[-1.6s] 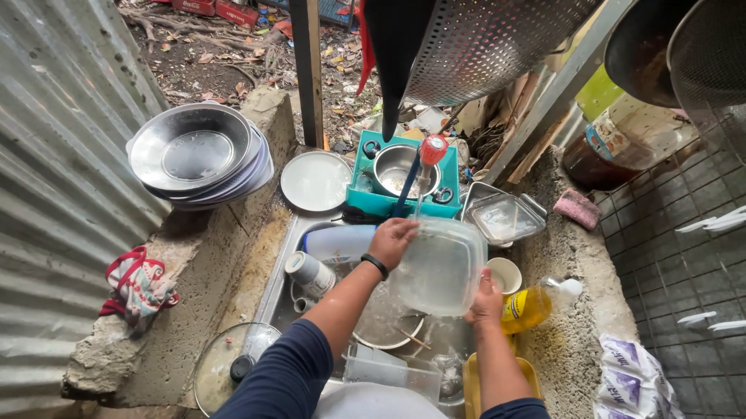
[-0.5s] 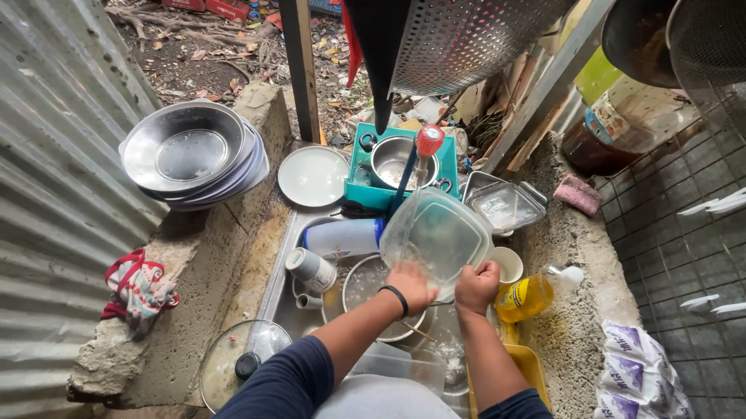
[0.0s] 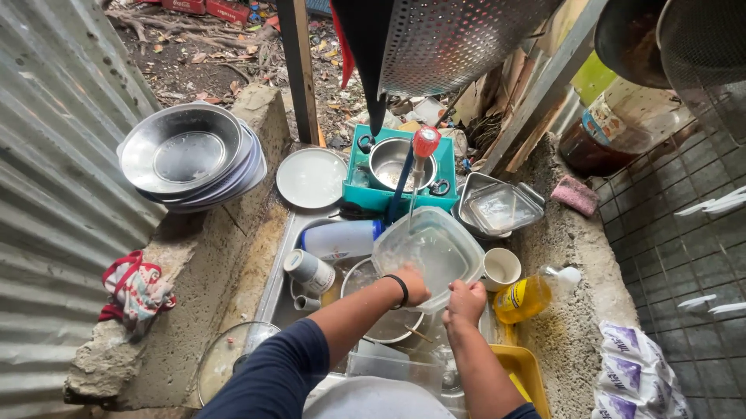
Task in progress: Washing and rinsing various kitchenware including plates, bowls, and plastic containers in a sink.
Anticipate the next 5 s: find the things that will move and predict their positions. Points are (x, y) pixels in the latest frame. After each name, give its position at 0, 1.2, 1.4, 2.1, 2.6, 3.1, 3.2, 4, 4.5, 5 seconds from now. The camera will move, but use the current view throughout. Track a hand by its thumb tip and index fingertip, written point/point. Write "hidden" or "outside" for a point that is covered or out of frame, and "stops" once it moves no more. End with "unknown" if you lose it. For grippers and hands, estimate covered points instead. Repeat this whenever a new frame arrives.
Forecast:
clear square plastic container: (429, 256) (426, 253) (424, 264) (418, 260) (429, 258) (426, 254) (429, 253) (589, 214) (618, 243) (616, 243)
left hand: (428, 289)/(415, 272) (422, 301)/(412, 294) (403, 284)/(390, 277) (352, 256)/(358, 246) (273, 296)/(282, 284) (289, 310)/(293, 298) (291, 309)/(293, 299) (314, 310)/(319, 301) (317, 311)/(321, 302) (318, 316)/(324, 306)
right hand: (451, 287)/(464, 289) (457, 280)/(464, 283) (449, 281)/(456, 284) (436, 287)/(449, 289) (447, 290)/(457, 290) (445, 289)/(455, 287) (449, 287)/(456, 285) (608, 252)/(619, 260) (640, 274)/(641, 280) (659, 275)/(634, 284)

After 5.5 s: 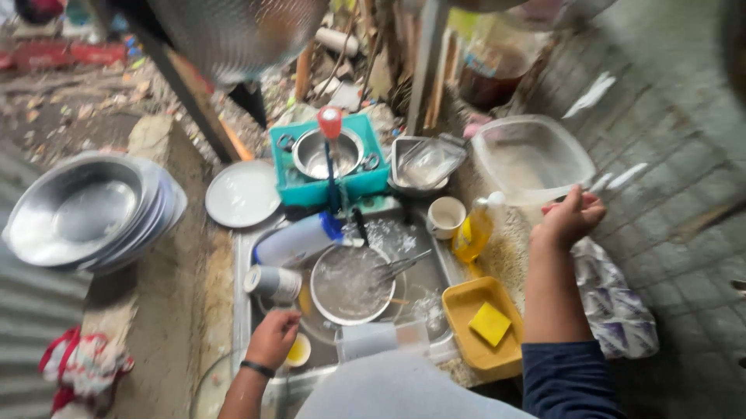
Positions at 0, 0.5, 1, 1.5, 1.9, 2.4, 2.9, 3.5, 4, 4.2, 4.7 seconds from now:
stainless steel mixing bowl: (352, 283) (352, 283) (352, 283) (352, 283) (352, 282) (310, 258) (288, 234) (322, 222) (363, 236) (362, 233) (360, 242)
metal tongs: (402, 264) (402, 264) (402, 264) (402, 264) (402, 278) (358, 277) (404, 276) (419, 244) hidden hidden hidden
left hand: (295, 327)/(299, 315) (256, 320)/(255, 311) (254, 355)/(249, 349) (321, 314)/(306, 299) (327, 304)/(315, 305) (305, 268)/(311, 270) (287, 256)/(295, 258) (283, 256)/(275, 253) (326, 247)/(320, 245) (321, 247)/(308, 240) (349, 120)/(349, 114)
right hand: (581, 189)/(583, 199) (359, 232)/(355, 225) (358, 237)/(357, 250) (388, 298)/(395, 289) (395, 278)/(396, 278) (389, 290)/(389, 283) (414, 275)/(415, 278) (369, 228)/(372, 232) (405, 244)/(408, 243) stops

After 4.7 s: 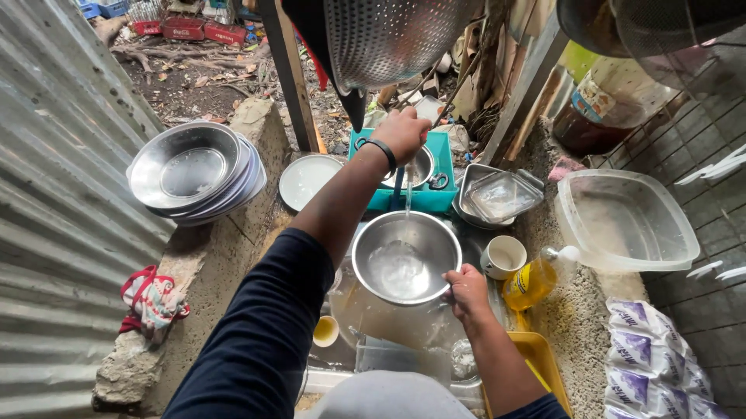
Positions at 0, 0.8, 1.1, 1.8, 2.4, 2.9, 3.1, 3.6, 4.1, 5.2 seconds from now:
stainless steel mixing bowl: (406, 257) (411, 253) (410, 253) (408, 251) (411, 245) (410, 246) (413, 245) (414, 242) (419, 239) (424, 237)
left hand: (425, 138)/(427, 132) (433, 139)/(420, 129) (432, 138)/(418, 129) (420, 125)/(411, 132) (422, 123)/(407, 134) (422, 121)/(407, 132) (422, 121)/(406, 132) (421, 122)/(407, 132) (419, 127)/(412, 134) (417, 129)/(409, 134)
right hand: (444, 273)/(452, 275) (446, 272)/(457, 273) (444, 275)/(455, 273) (443, 273)/(451, 272) (443, 271)/(455, 271) (444, 270)/(456, 272) (445, 270)/(457, 272) (446, 268)/(459, 269) (450, 266)/(464, 266) (456, 264)/(469, 264)

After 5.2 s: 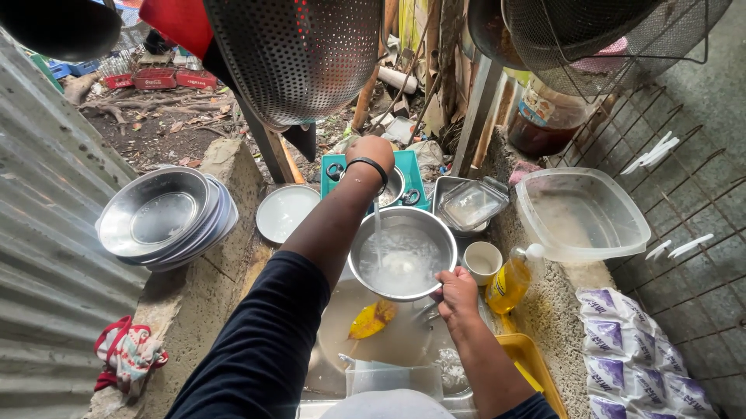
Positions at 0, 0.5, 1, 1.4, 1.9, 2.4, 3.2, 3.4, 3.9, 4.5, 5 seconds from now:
stainless steel mixing bowl: (402, 253) (402, 251) (407, 248) (445, 221) (498, 174) (520, 165) (549, 139) (597, 137) (488, 163) (400, 250) (382, 250)
left hand: (381, 150)/(376, 156) (382, 150)/(376, 155) (370, 164)/(381, 169) (407, 189)/(406, 159) (475, 152)/(462, 140) (519, 140)/(500, 128) (595, 156)/(594, 134) (638, 167)/(653, 135) (531, 219)/(555, 184) (372, 175)/(382, 146) (387, 158)/(367, 160)
right hand: (437, 275)/(449, 274) (436, 274)/(449, 273) (442, 274)/(457, 272) (476, 250)/(491, 251) (524, 208)/(527, 215) (530, 205)/(530, 212) (541, 205)/(542, 204) (540, 193)/(539, 198) (478, 232)/(477, 232) (426, 279)/(434, 274) (410, 277)/(417, 271)

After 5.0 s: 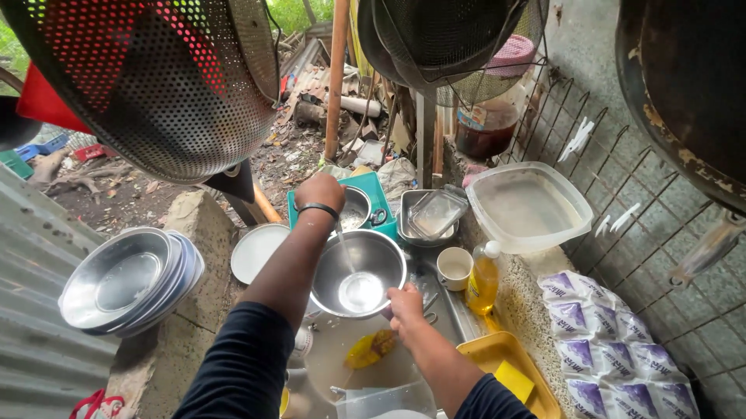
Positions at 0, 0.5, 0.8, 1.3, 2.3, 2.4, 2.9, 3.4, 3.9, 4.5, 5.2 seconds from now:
stainless steel mixing bowl: (357, 274) (353, 280) (353, 278) (357, 276) (357, 279) (356, 279) (359, 280) (355, 281) (355, 280) (354, 276) (408, 238)
left hand: (345, 185)/(327, 190) (339, 187)/(327, 193) (338, 186)/(325, 193) (335, 183)/(328, 190) (333, 178)/(328, 191) (331, 181)/(329, 192) (331, 181)/(333, 187) (330, 188)/(331, 193) (329, 188)/(333, 194) (328, 187)/(334, 189) (363, 238)/(350, 207)
right hand: (388, 295)/(395, 288) (383, 300)/(390, 291) (383, 298)/(391, 291) (388, 298)/(395, 291) (387, 300)/(396, 292) (387, 300)/(396, 292) (387, 301)/(398, 291) (387, 300)/(397, 294) (386, 298)/(398, 294) (387, 293)/(398, 288) (437, 268)/(447, 257)

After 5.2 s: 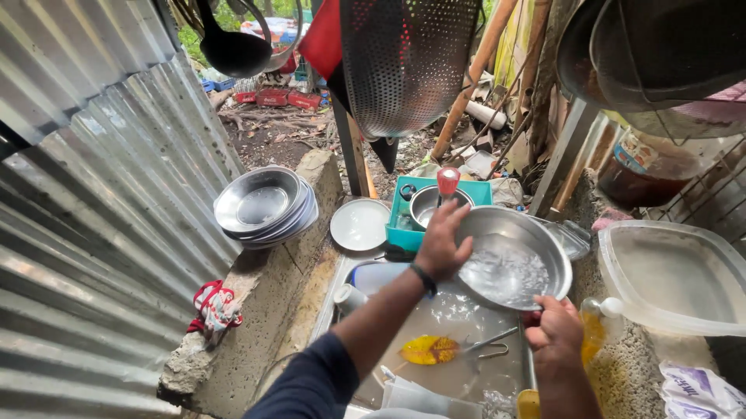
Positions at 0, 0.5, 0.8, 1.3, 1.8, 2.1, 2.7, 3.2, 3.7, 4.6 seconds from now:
stainless steel mixing bowl: (511, 257) (575, 224) (603, 208) (651, 194) (675, 181) (563, 206) (470, 297) (463, 299) (438, 308) (347, 137)
left hand: (471, 239)/(468, 205) (533, 212)/(515, 188) (599, 193)/(580, 187) (694, 201)/(689, 154) (734, 241)/outside (610, 264)/(626, 221) (365, 317)/(368, 305) (382, 313)/(384, 304) (283, 304)/(291, 296) (211, 309)/(190, 301)
right hand: (533, 299)/(548, 292) (602, 270)/(620, 274) (619, 261)/(629, 263) (621, 246)/(628, 240) (572, 263)/(581, 264) (534, 283)/(538, 280) (502, 329)/(513, 328) (493, 322)/(495, 345) (473, 338)/(491, 339) (373, 156)/(381, 156)

